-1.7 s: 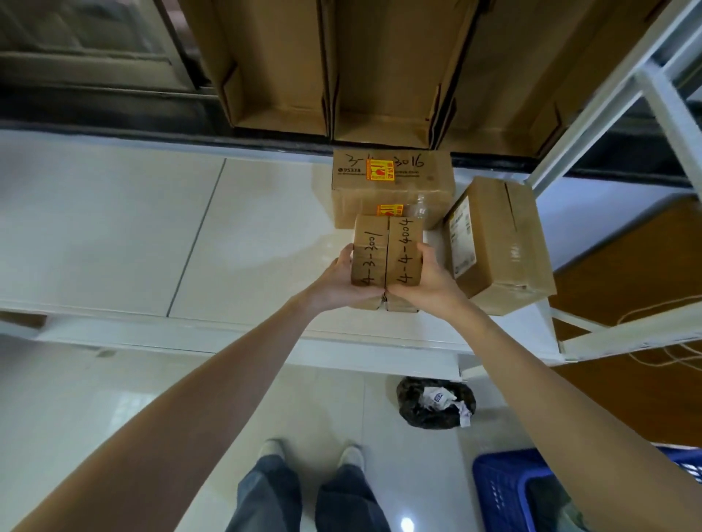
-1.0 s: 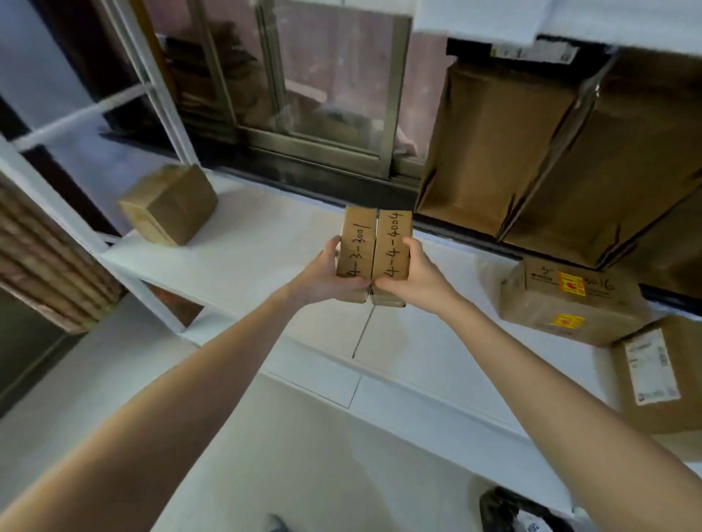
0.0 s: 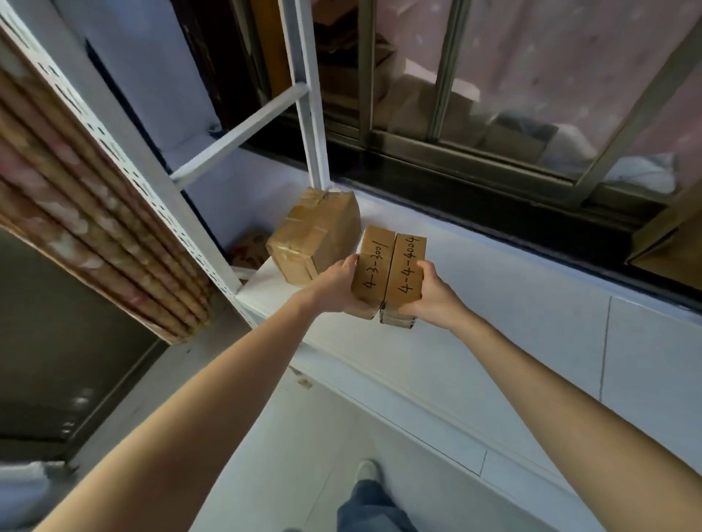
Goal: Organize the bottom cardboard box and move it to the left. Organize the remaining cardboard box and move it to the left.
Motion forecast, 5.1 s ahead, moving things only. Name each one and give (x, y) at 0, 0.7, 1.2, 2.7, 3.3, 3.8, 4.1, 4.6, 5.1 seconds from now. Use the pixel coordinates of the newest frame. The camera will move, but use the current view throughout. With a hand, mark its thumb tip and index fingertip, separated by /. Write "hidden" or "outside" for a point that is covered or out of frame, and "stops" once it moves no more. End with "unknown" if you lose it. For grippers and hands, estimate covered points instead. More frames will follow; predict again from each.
pair of narrow cardboard boxes with handwritten numbers: (389, 273) (370, 277) (364, 275) (361, 281) stops
left hand: (374, 308)/(361, 257) (345, 299)/(345, 263) (336, 294)/(344, 261) outside outside outside outside outside outside
right hand: (391, 308)/(414, 258) (354, 307)/(393, 273) (365, 315)/(388, 271) unknown

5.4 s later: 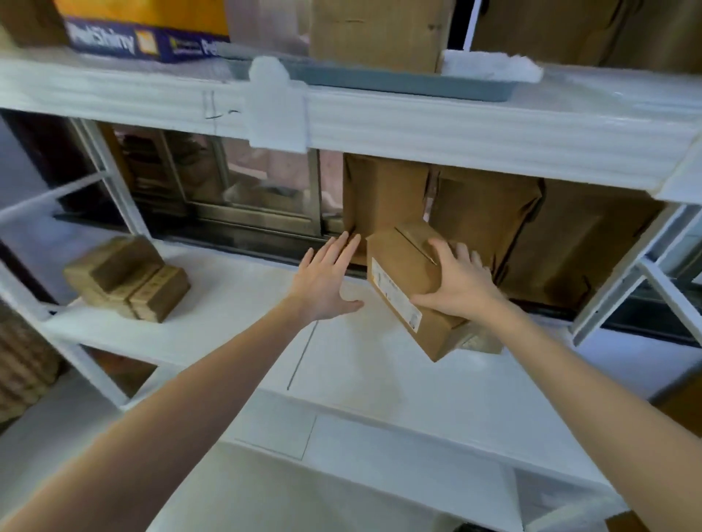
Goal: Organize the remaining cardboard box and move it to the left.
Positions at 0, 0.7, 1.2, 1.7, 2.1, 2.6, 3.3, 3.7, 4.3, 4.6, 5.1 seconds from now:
cardboard box with white shipping label: (420, 289) (246, 277) (211, 243) (199, 235) (203, 253) (212, 265) (208, 261) stops
left hand: (367, 300)/(356, 232) (200, 286)/(199, 218) (173, 248)/(172, 197) (120, 232)/(124, 195) (116, 252)/(127, 225) (144, 259)/(157, 241) (185, 242)/(194, 211) (254, 258)/(267, 221) (383, 321)/(401, 278) (415, 320)/(427, 280) (429, 326)/(433, 291)
right hand: (407, 298)/(428, 240) (205, 283)/(192, 226) (196, 246)/(190, 197) (177, 238)/(182, 202) (180, 254)/(187, 222) (188, 261)/(194, 237) (212, 243)/(225, 210) (290, 256)/(310, 217) (445, 334)/(480, 292) (476, 332)/(509, 294) (482, 330)/(506, 299)

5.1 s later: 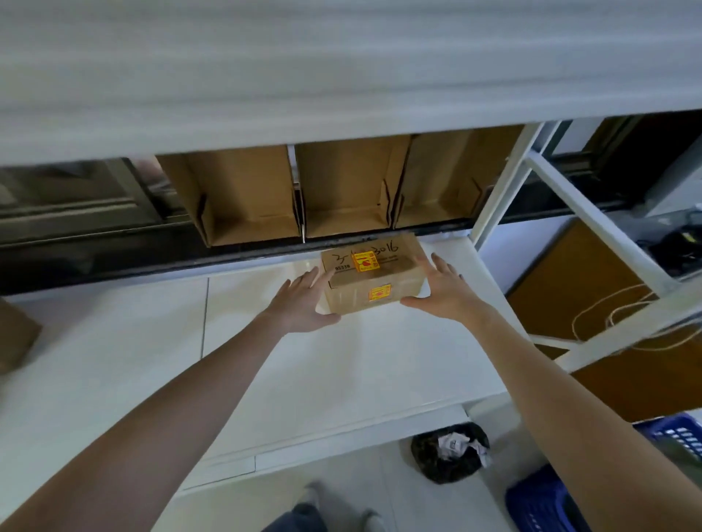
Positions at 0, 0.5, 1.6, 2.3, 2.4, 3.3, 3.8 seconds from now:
cardboard box with yellow stickers: (374, 273) (373, 272) (167, 359) (22, 420) (30, 413) outside outside
left hand: (340, 314)/(331, 264) (362, 306)/(338, 264) (84, 414)/(18, 372) outside outside outside outside
right hand: (401, 298)/(416, 248) (403, 298)/(411, 257) (171, 368)/(178, 324) outside outside outside outside

